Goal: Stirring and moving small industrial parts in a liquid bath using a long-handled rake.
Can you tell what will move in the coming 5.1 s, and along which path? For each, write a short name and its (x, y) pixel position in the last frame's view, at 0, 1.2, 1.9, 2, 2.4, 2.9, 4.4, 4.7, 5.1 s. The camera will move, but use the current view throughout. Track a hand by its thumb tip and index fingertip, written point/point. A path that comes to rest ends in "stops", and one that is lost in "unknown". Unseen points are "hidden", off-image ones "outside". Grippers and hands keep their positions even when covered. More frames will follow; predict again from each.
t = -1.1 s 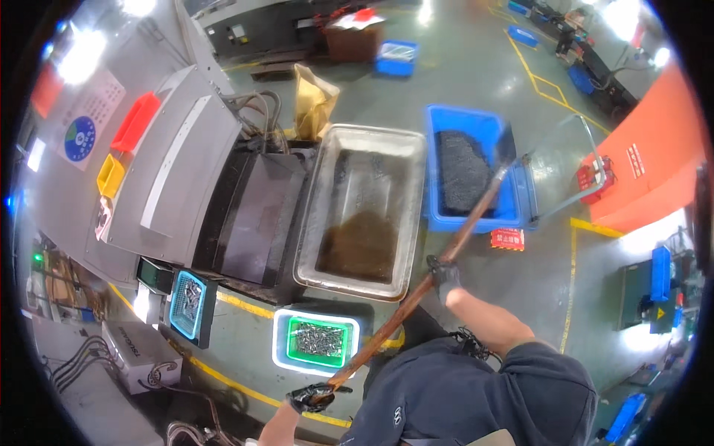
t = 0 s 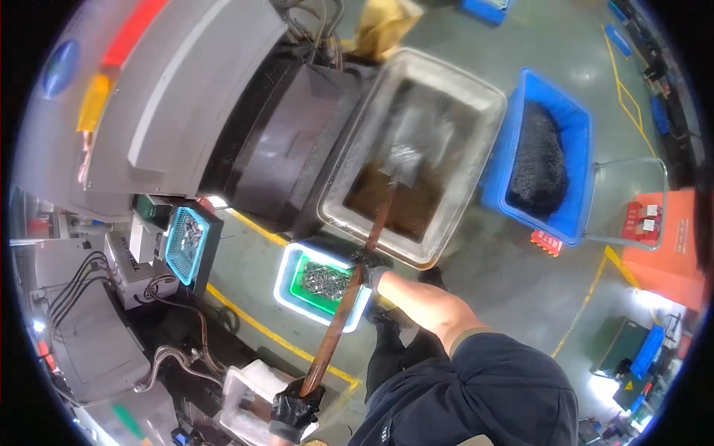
long wooden-handled shovel: (357, 279) (383, 247) (348, 192) (347, 184) (334, 153) (349, 211) (485, 310) (475, 324) (455, 345)
left hand: (323, 389)/(316, 391) (357, 347)/(347, 343) (282, 283)/(281, 280) (280, 273)/(279, 272) (268, 216)/(261, 213) (316, 316)/(301, 305) (405, 406)/(417, 400) (397, 426)/(413, 424) outside/(388, 443)
right hand: (355, 252)/(358, 257) (387, 224)/(387, 224) (346, 170)/(341, 172) (347, 167)/(342, 169) (346, 128)/(343, 132) (346, 183)/(352, 189) (504, 246)/(502, 241) (484, 267)/(479, 267) (455, 284)/(454, 286)

